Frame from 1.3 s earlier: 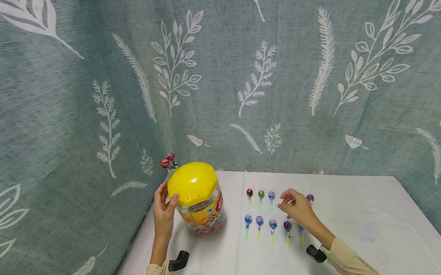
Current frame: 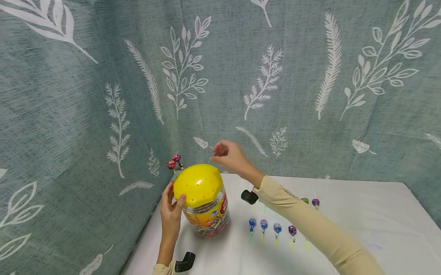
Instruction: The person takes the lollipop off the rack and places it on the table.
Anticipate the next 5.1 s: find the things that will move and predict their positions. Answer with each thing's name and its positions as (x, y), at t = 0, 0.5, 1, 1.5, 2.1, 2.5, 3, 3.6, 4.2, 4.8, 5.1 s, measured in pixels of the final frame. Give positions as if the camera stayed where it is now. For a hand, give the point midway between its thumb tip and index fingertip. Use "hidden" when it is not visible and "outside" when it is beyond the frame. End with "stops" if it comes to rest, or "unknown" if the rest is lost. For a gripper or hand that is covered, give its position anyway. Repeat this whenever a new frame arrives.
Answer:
purple lollipop: (178, 160) (178, 160) (178, 159) (176, 152) (201, 153) (226, 158) (249, 170) (274, 187) (300, 209) (316, 230) (319, 233)
right hand: (207, 157) (181, 157) (172, 161) (172, 153) (196, 153) (219, 158) (242, 171) (268, 187) (292, 207) (308, 229) (312, 233)

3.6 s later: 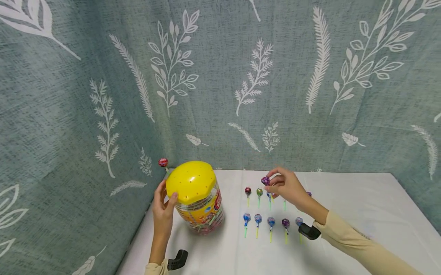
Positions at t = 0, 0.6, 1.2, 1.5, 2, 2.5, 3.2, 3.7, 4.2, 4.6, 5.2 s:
purple lollipop: (266, 183) (292, 203) (307, 223) (311, 225) (313, 226) (316, 229) stops
right hand: (260, 182) (284, 201) (301, 222) (304, 225) (306, 224) (291, 208) (257, 188) (235, 171) (213, 160) (185, 157) (159, 163)

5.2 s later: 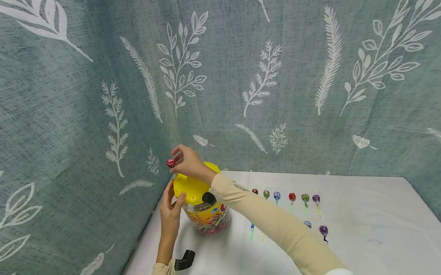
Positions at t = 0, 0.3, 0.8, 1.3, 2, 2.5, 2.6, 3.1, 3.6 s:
red lollipop: (171, 163) (171, 164) (174, 153) (206, 149) (257, 163) (296, 182) (302, 185) (321, 199) (330, 207)
right hand: (166, 163) (165, 165) (168, 154) (199, 150) (249, 164) (288, 181) (293, 184) (313, 197) (322, 206)

